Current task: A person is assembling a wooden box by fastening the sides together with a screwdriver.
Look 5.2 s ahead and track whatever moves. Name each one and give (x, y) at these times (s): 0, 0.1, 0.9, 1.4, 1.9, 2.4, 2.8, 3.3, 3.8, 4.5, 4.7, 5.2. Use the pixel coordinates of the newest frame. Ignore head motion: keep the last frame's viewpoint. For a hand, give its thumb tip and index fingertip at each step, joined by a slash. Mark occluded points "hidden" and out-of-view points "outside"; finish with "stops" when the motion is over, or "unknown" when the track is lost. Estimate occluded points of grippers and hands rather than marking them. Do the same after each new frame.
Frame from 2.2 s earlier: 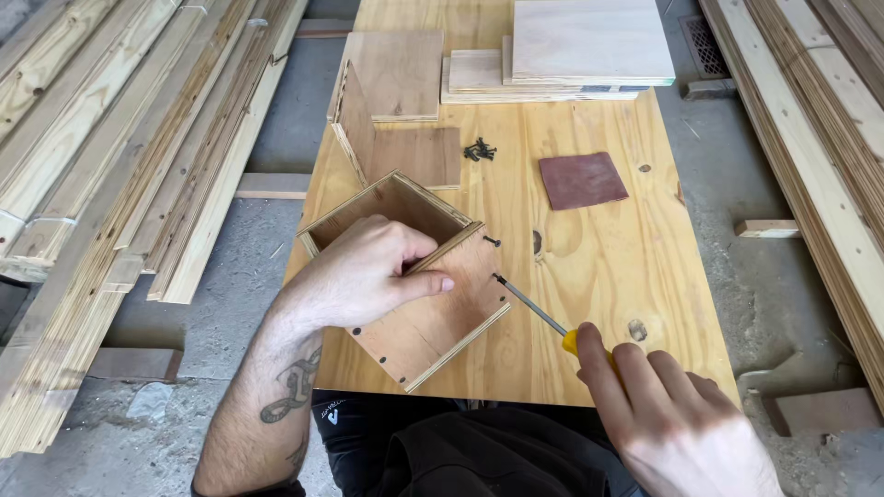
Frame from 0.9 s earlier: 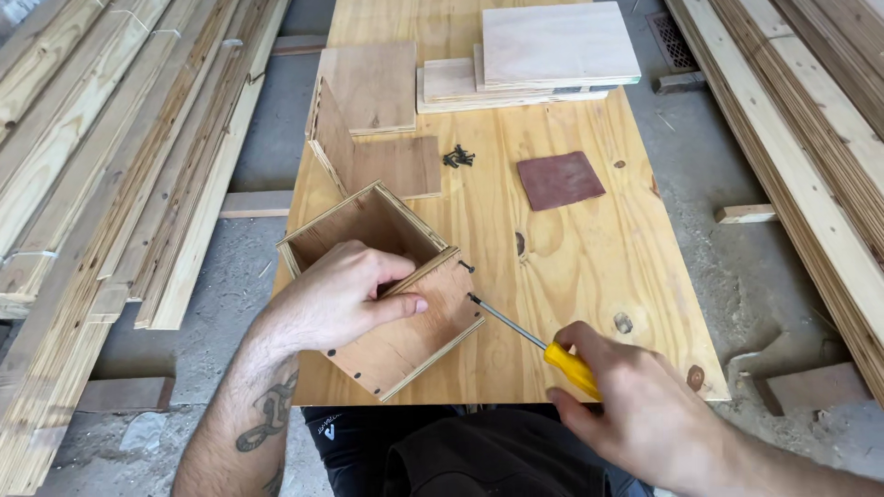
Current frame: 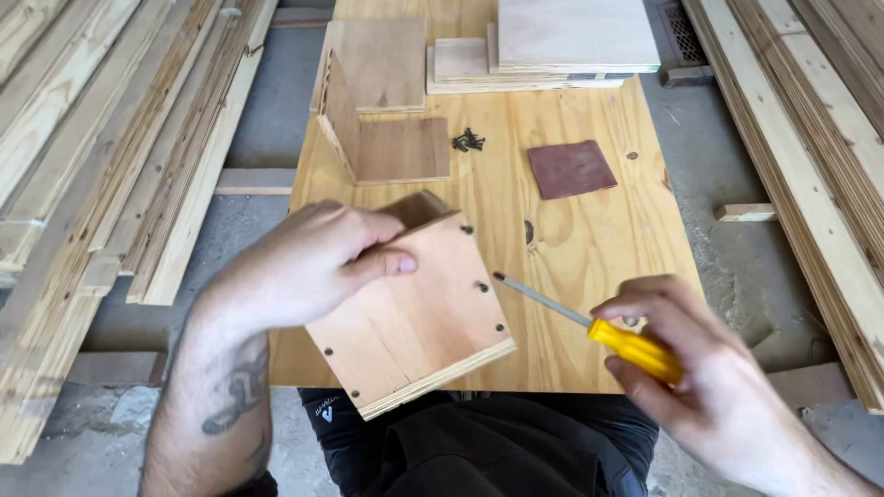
plywood box: (410, 306) (413, 313) (434, 243) (437, 239) (438, 239) (438, 242) (444, 237) (447, 239) (449, 208) (449, 233) stops
yellow-handled screwdriver: (601, 330) (607, 304) (630, 118) (551, 77) (553, 80) (543, 93) (556, 107) (575, 77) (546, 59) (560, 67) (562, 73) (564, 85)
left hand: (409, 270)/(396, 277) (422, 251)/(384, 274) (485, 204)/(437, 212) (489, 212)/(450, 216) (490, 212)/(447, 215) (488, 214)/(446, 217) (487, 215)/(445, 217) (490, 216)/(444, 218) (479, 287)/(479, 179) (451, 295)/(485, 205) (453, 292)/(486, 208) (463, 328)/(486, 205)
right hand: (615, 370)/(597, 321) (623, 343)/(612, 292) (717, 40)/(655, 68) outside/(556, 61) outside/(561, 62) (562, 45)/(535, 133) (542, 64)/(593, 165) (569, 30)/(582, 115) outside/(525, 112) (545, 41)/(541, 109) (541, 94)/(580, 149) (552, 48)/(567, 119)

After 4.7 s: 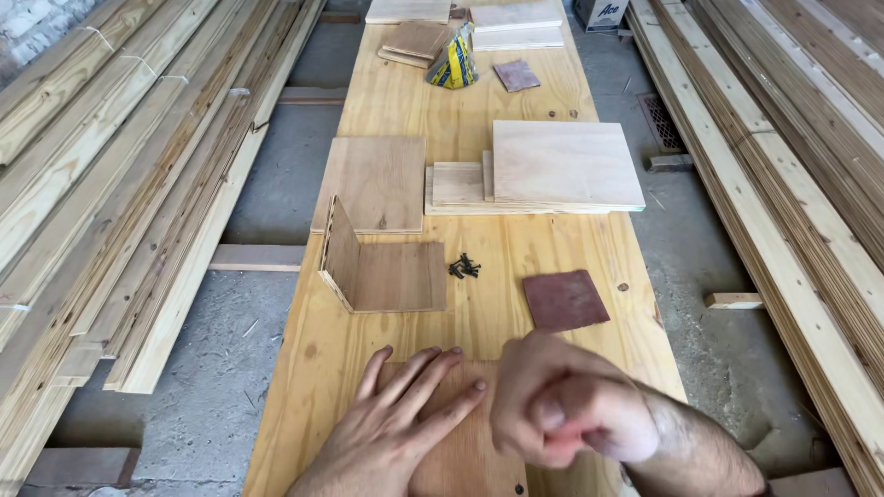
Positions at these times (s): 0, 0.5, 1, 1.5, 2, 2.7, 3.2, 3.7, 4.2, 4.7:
plywood box: (445, 436) (443, 439) (445, 443) (446, 439) (447, 438) (434, 446) (434, 444) (430, 443) (424, 446) outside
yellow-handled screwdriver: (555, 385) (557, 390) (532, 400) (548, 404) (541, 379) (542, 411) (544, 418) (540, 402) (546, 408) outside
left hand: (447, 465)/(481, 389) outside/(481, 392) outside/(483, 392) outside/(481, 391) outside/(483, 388) (514, 482)/(521, 407) (518, 413)/(534, 421) (533, 424)/(539, 419) (444, 346)/(440, 310) (433, 457)/(429, 437)
right hand: (535, 414)/(573, 443) (545, 361)/(560, 414) (522, 364)/(518, 408) (560, 376)/(547, 398) (563, 356)/(537, 416) (525, 462)/(518, 404) (568, 415)/(510, 423) (557, 445)/(501, 368) (557, 450)/(540, 372) outside

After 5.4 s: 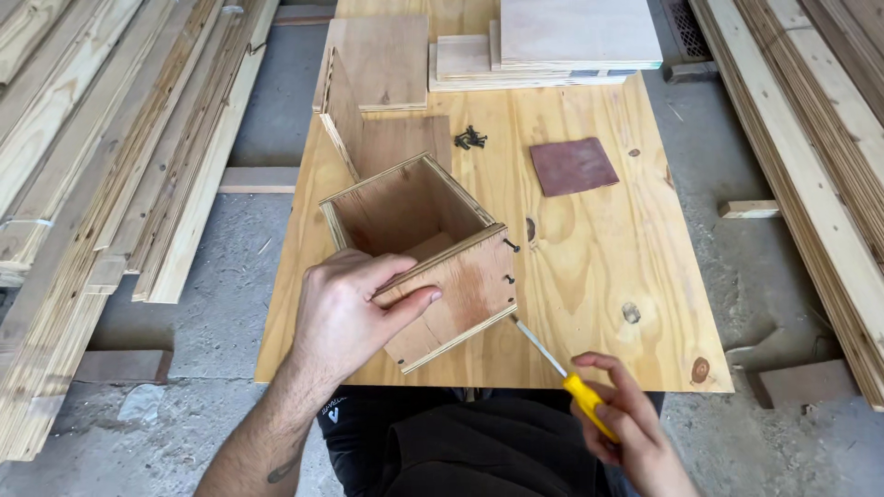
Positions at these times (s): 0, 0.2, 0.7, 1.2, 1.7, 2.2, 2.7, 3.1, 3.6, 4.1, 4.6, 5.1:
plywood box: (421, 262) (423, 259) (424, 255) (419, 247) (428, 258) (426, 256) (430, 255) (444, 286) (442, 282) (437, 288) (439, 301) (440, 304)
yellow-handled screwdriver: (575, 385) (573, 368) (575, 366) (577, 338) (568, 275) (555, 259) (563, 258) (600, 266) (596, 215) (570, 263) (604, 285) (597, 349)
left hand: (437, 288)/(411, 273) (442, 289)/(412, 273) (438, 284)/(410, 273) (439, 274)/(411, 259) (416, 232)/(408, 217) (419, 226)/(413, 216) (418, 219)/(415, 207) (437, 229)/(438, 220) (441, 228)/(429, 240) (443, 231)/(411, 252) (447, 244)/(434, 254) (450, 249)/(455, 232)
right hand: (595, 405)/(570, 365) (580, 393)/(580, 361) (578, 390)/(583, 357) (588, 354)/(581, 317) (581, 284)/(599, 274) (684, 405)/(675, 366) (640, 248)/(632, 312) (638, 299)/(661, 333) (674, 176)/(621, 242) (704, 278)/(627, 295) (643, 293)/(580, 299) (589, 374)/(584, 348)

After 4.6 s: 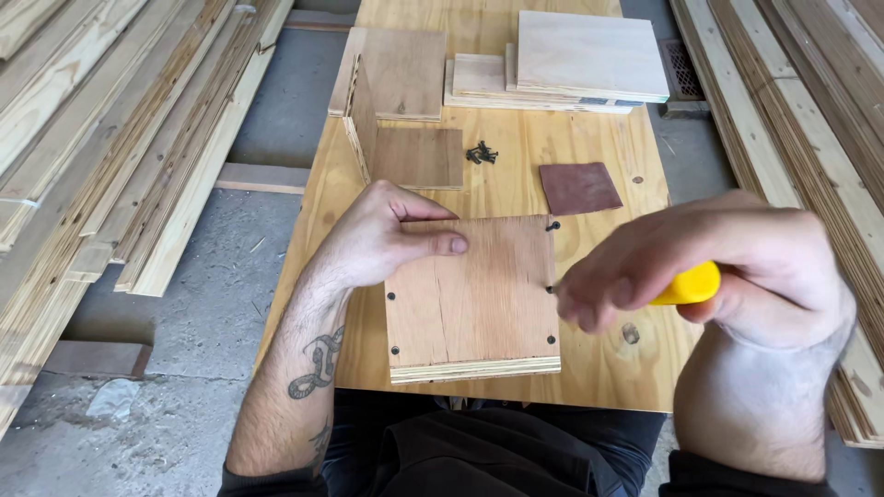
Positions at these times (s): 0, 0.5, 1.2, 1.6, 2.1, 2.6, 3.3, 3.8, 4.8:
yellow-handled screwdriver: (649, 287) (632, 350) (612, 308) (636, 320) (637, 287) (614, 256) (649, 311) (632, 259) (616, 277)
left hand: (470, 246)/(456, 256) (474, 251)/(477, 236) (470, 247)/(476, 229) (474, 248)/(475, 239) (469, 232)/(472, 221) (472, 248)/(477, 224) (470, 231)/(463, 239) (469, 236)/(473, 222) (473, 253)/(476, 234)
right hand: (690, 296)/(622, 300) (625, 372)/(617, 349) (686, 339)/(684, 378) (703, 334)/(696, 368) (652, 314)/(688, 328) (717, 230)/(612, 265) (732, 297)/(671, 347) (702, 258)/(695, 298) (649, 272)/(632, 261)

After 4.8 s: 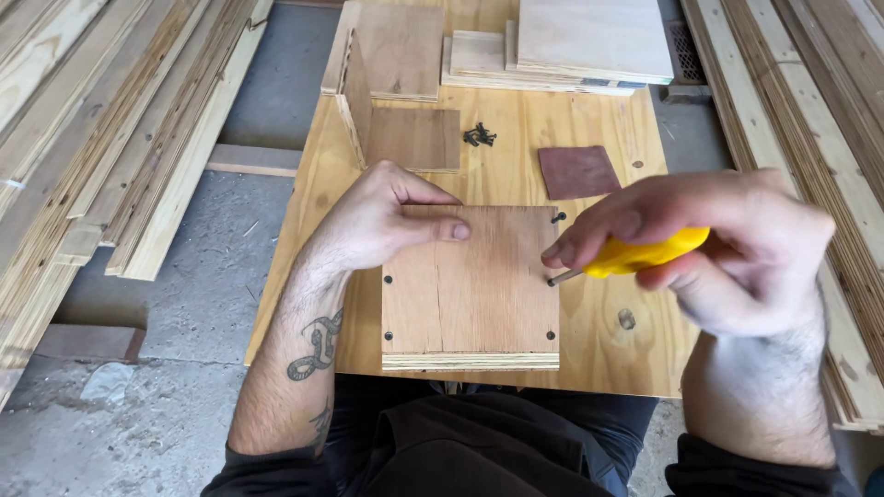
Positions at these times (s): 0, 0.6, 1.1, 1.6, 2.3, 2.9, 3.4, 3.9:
plywood box: (470, 286) (472, 296) (471, 272) (468, 256) (468, 273) (448, 250) (451, 282) (450, 282)
yellow-handled screwdriver: (619, 258) (635, 229) (609, 174) (614, 148) (643, 139) (654, 230) (670, 388) (631, 386)
left hand: (470, 235)/(474, 216) (474, 245)/(481, 223) (471, 218)/(479, 202) (465, 196)/(466, 196) (460, 217)/(464, 217) (448, 212)/(437, 215) (465, 248)/(456, 242) (462, 244)/(453, 236)
right hand: (653, 253)/(636, 242) (658, 224)/(682, 136) (655, 122)/(615, 123) (672, 65)/(632, 130) (752, 50)/(686, 134) (790, 217)/(698, 268) (853, 465)/(720, 440) outside/(699, 489)

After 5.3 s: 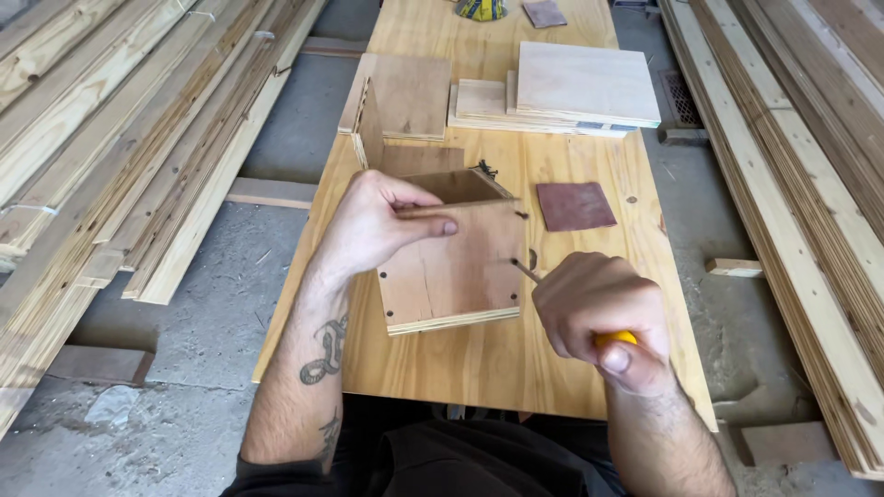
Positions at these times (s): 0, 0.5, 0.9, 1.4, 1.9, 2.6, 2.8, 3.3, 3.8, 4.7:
yellow-handled screwdriver: (573, 309) (565, 286) (559, 296) (563, 273) (550, 300) (546, 306) (547, 293) (560, 304) (548, 273) (553, 277)
left hand: (456, 232)/(454, 215) (452, 215)/(449, 199) (447, 214)/(447, 200) (446, 204)/(444, 190) (445, 206)/(445, 195) (445, 209)/(446, 197) (452, 208)/(447, 207) (448, 206)/(447, 194) stops
right hand: (601, 363)/(604, 365) (616, 310)/(603, 340) (610, 328)/(569, 338) (579, 305)/(601, 333) (563, 326)/(535, 354) (552, 340)/(520, 353) (587, 330)/(583, 369) (601, 348)/(574, 356) (561, 303)/(583, 329) (582, 294)/(588, 326)

